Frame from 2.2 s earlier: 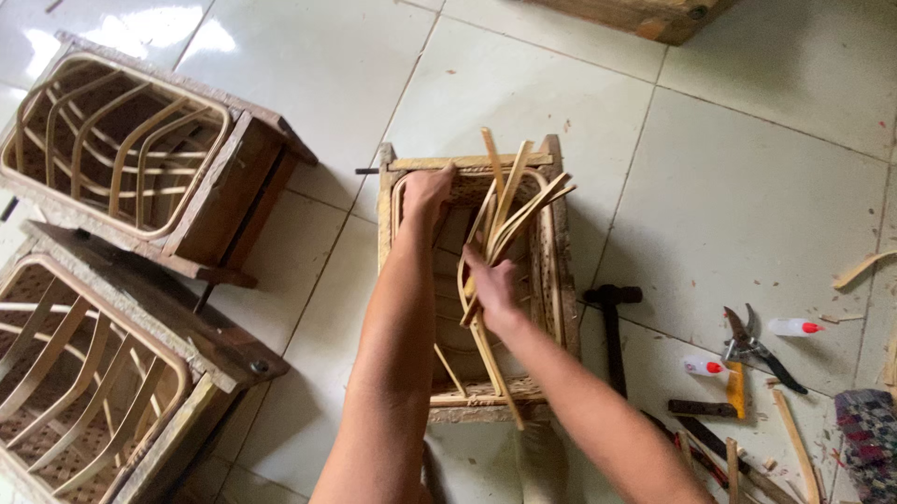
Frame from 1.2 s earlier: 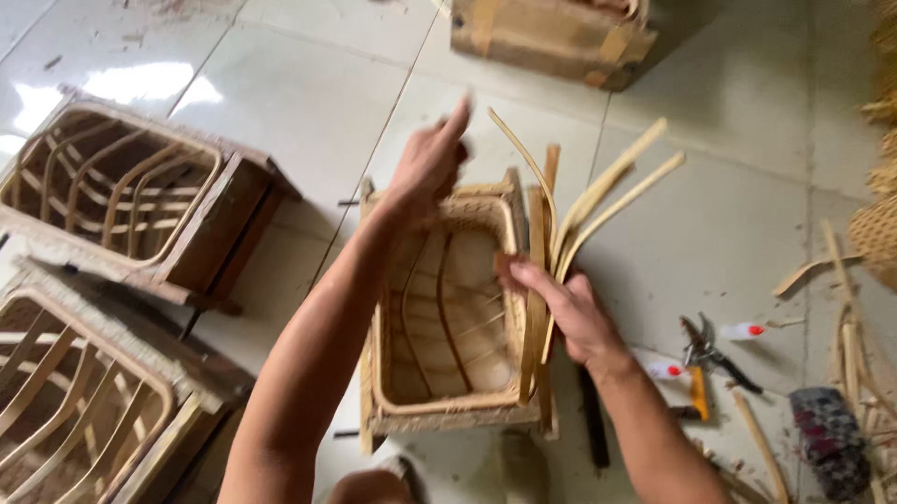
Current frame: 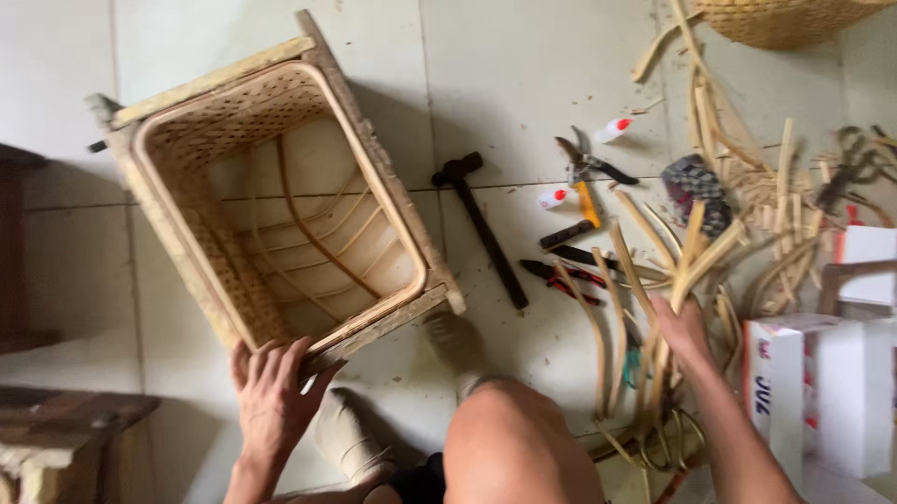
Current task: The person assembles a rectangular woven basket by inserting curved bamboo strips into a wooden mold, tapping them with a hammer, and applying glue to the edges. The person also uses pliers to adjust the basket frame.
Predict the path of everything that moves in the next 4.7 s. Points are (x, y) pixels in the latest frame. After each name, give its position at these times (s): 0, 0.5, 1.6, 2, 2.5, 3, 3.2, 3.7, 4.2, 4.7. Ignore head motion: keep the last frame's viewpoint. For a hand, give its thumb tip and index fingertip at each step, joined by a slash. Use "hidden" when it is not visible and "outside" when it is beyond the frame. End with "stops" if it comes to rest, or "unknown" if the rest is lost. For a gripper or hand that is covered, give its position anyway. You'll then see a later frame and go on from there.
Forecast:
wooden mold with woven basket: (278, 210) (280, 224) (263, 184) (276, 194) (289, 205) (241, 265) (335, 234) (260, 185) (307, 212) (308, 207)
bunch of flat bamboo strips: (301, 224) (301, 224) (352, 210) (350, 215) (335, 247) (290, 229) (266, 220) (180, 186) (197, 294) (199, 305)
left hand: (336, 367)/(306, 337) (298, 340)/(238, 314) (212, 273)/(131, 239) (217, 273)/(142, 237) (220, 278)/(146, 240) (259, 304)/(173, 274) (288, 302)/(208, 261) (229, 243)/(246, 234) (246, 303)/(218, 317) (246, 303)/(223, 319)
right hand: (655, 299)/(660, 316) (527, 233)/(532, 208) (333, 188)/(339, 185) (320, 173)/(306, 140) (285, 208)/(279, 189) (312, 207)/(303, 197) (315, 223)/(303, 215) (155, 124)/(149, 123) (303, 232)/(316, 226) (343, 237)/(333, 236)

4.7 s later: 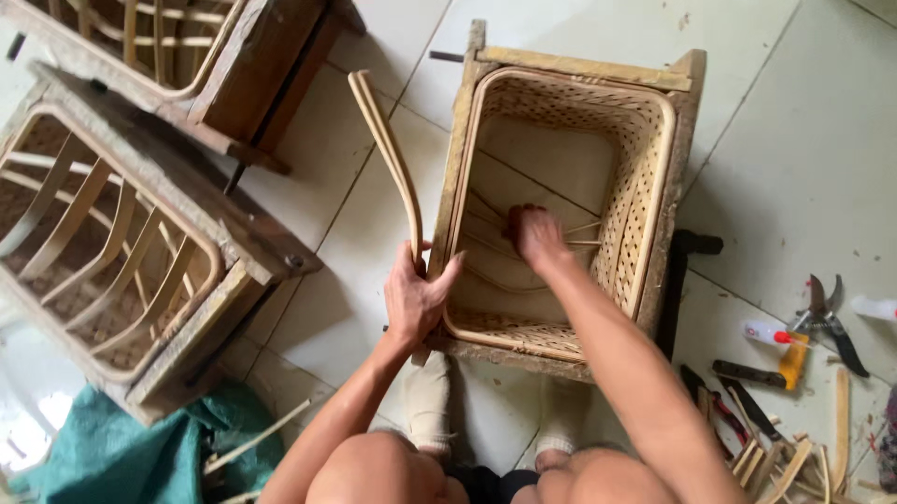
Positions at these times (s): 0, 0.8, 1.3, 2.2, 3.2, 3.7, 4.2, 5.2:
bunch of flat bamboo strips: (413, 224) (397, 247) (384, 248) (373, 251) (287, 264) (317, 247) (254, 297) (311, 399)
left hand: (460, 257)/(429, 252) (460, 261)/(428, 252) (458, 262)/(428, 253) (457, 261)/(424, 262) (377, 280)/(388, 284) (406, 285)/(411, 300) (372, 310)/(362, 310) (376, 406)/(360, 404)
right hand: (529, 227)/(520, 218) (494, 260)/(507, 244) (521, 226)/(521, 227) (516, 221)/(517, 230) (513, 238)/(504, 233) (526, 258)/(532, 260) (492, 274)/(482, 252) (692, 292)/(694, 293)

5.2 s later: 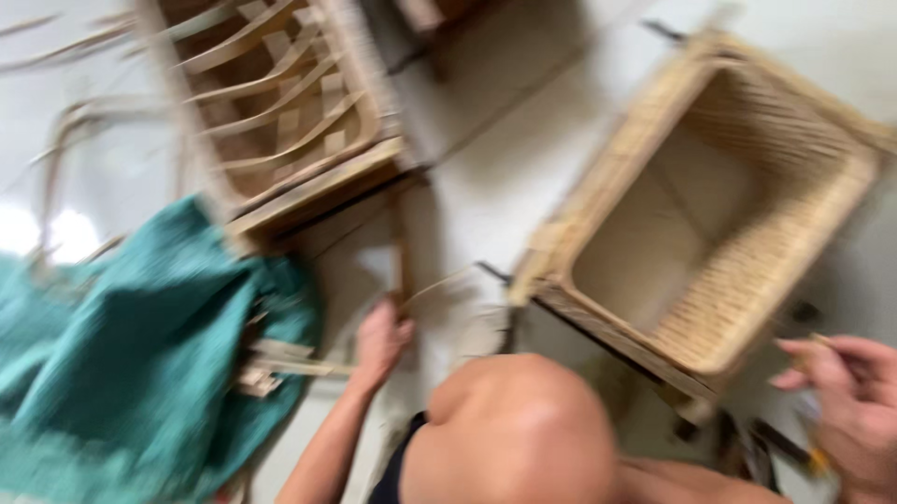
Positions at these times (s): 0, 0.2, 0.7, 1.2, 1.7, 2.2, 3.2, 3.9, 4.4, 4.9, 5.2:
wooden mold with woven basket: (712, 224) (712, 224) (712, 224) (688, 226) (648, 249) (733, 229) (739, 236) (840, 248) (840, 248) (799, 233) (786, 241)
bunch of flat bamboo strips: (398, 280) (387, 277) (390, 269) (451, 214) outside outside outside stops
dark metal socket wrench: (785, 445) (785, 445) (785, 445) (785, 445) (785, 445) (785, 445) (785, 445) (785, 445) (750, 428) (713, 416) (677, 424)
left hand: (406, 321)/(392, 312) (396, 312)/(382, 307) (396, 302)/(387, 287) (455, 259)/(453, 248) outside (689, 169)/(693, 92) (663, 174)/(677, 124) outside (595, 314)/(656, 273) (585, 300)/(621, 277) (587, 313)/(608, 281)
right hand: (818, 358)/(816, 360) (812, 449)/(808, 443) (644, 449)/(733, 408) (632, 395)/(707, 386) (602, 409)/(662, 401) (684, 272)/(683, 248) outside/(831, 279) (734, 487)/(742, 480) (726, 423)/(744, 418) (705, 423)/(714, 417) (644, 416)/(659, 401)

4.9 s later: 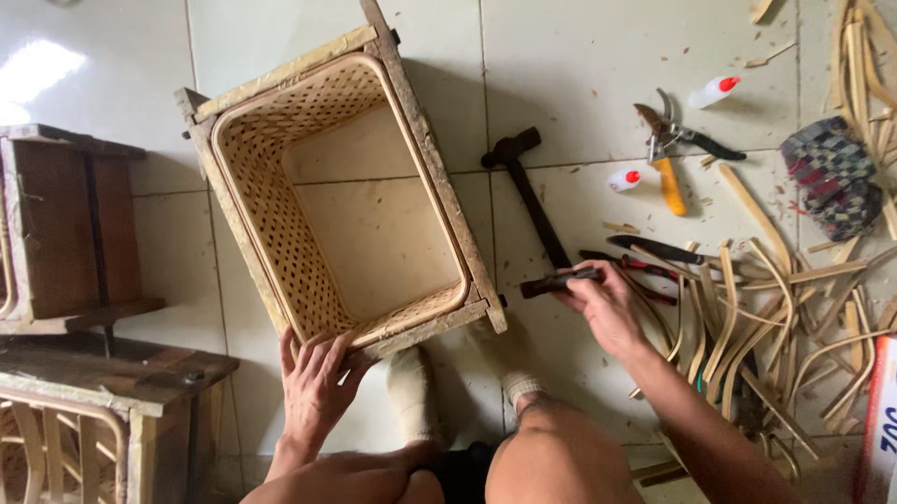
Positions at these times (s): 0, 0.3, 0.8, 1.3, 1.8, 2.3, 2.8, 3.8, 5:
wooden mold with woven basket: (341, 207) (344, 219) (358, 196) (375, 172) (382, 246) (346, 228) (302, 188) (319, 215) (317, 260)
dark metal socket wrench: (561, 281) (539, 328) (544, 282) (559, 99) (516, 337) (479, 243) (517, 307) (503, 297) (504, 292)
left hand: (369, 359)/(350, 332) (379, 364)/(351, 341) (262, 194)/(212, 151) (233, 202)/(216, 226) (323, 367)/(272, 346) (398, 404)/(367, 349) (334, 336)/(299, 314) (303, 378)/(298, 387) (302, 389)/(301, 390)
right hand: (578, 281)/(581, 267) (528, 343)/(535, 312) (524, 281)/(538, 250) (537, 99)/(557, 75) (476, 308)/(488, 324) (452, 198)/(457, 204) (546, 274)/(530, 286) (502, 319)/(512, 317) (496, 323)/(500, 304)

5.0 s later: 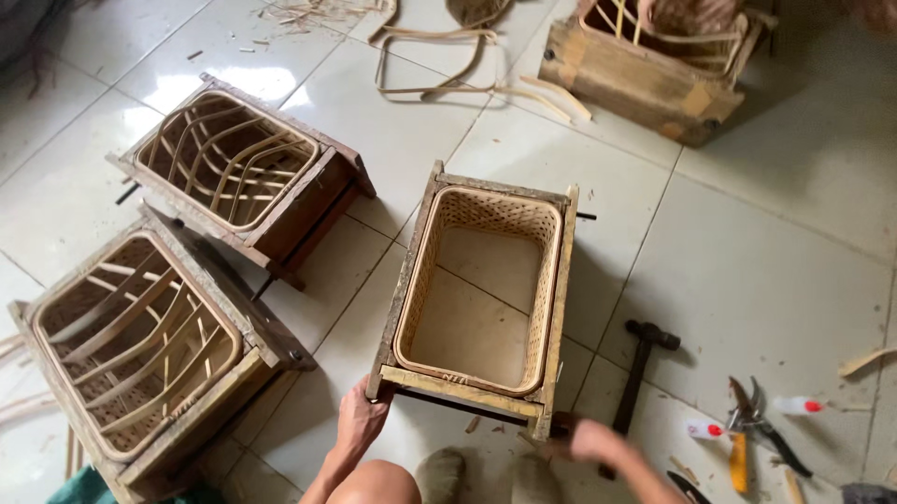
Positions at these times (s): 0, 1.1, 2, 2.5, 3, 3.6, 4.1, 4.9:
wooden mold with woven basket: (479, 297) (481, 300) (488, 302) (476, 313) (477, 318) (472, 317) (477, 327) (487, 314)
dark metal socket wrench: (568, 424) (639, 238) (621, 231) (630, 228) (616, 239) (611, 266) (607, 291) (607, 291)
left hand: (391, 382)/(382, 384) (444, 198)/(426, 203) (463, 192)/(456, 202) (460, 186)/(458, 196) (457, 183)/(455, 199) (454, 184)/(448, 200) (454, 194)/(455, 202) (469, 181)/(461, 196)
right hand: (548, 446)/(557, 433) (627, 261)/(627, 247) (596, 229)/(598, 242) (612, 255)/(607, 231) (605, 256)/(593, 238) (611, 259)/(622, 230) (613, 246)/(597, 235) (623, 267)/(617, 244)

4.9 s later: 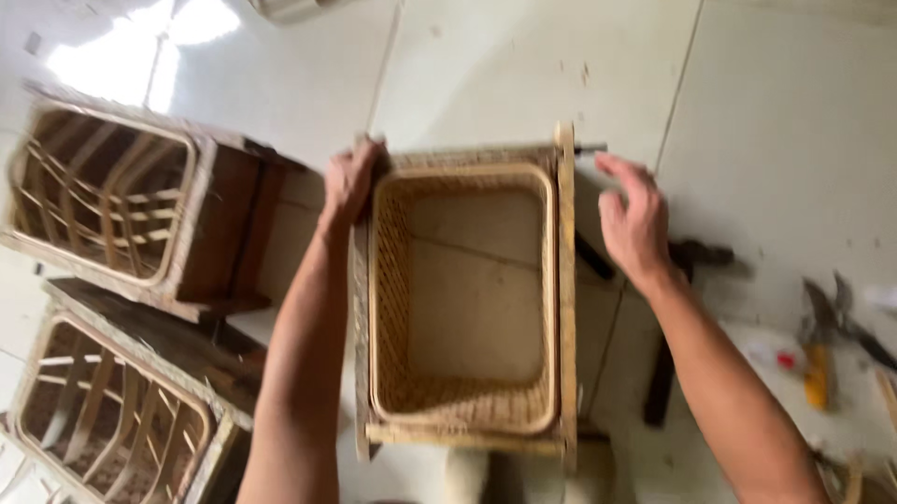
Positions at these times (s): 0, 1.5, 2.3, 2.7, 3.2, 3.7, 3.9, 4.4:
wooden mold with woven basket: (465, 297) (446, 250) (455, 256) (463, 255) (479, 245) (471, 253) stops
ball-peen hammer: (667, 329) (667, 329) (667, 329) (667, 329) (756, 370) (645, 473) (637, 492) (497, 393)
left hand: (377, 142)/(380, 159) (407, 417)/(401, 403) (413, 422)/(407, 403) (417, 415)/(408, 402) (429, 401)/(409, 370) (465, 414)/(415, 371) (465, 414)/(413, 374) (433, 410)/(393, 372)
right hand: (614, 199)/(599, 167) (599, 402)/(604, 396) (610, 398)/(606, 388) (651, 367)/(649, 341) (736, 340)/(736, 345) (627, 460)/(641, 430) (635, 465)/(649, 439) (553, 382)/(543, 375)

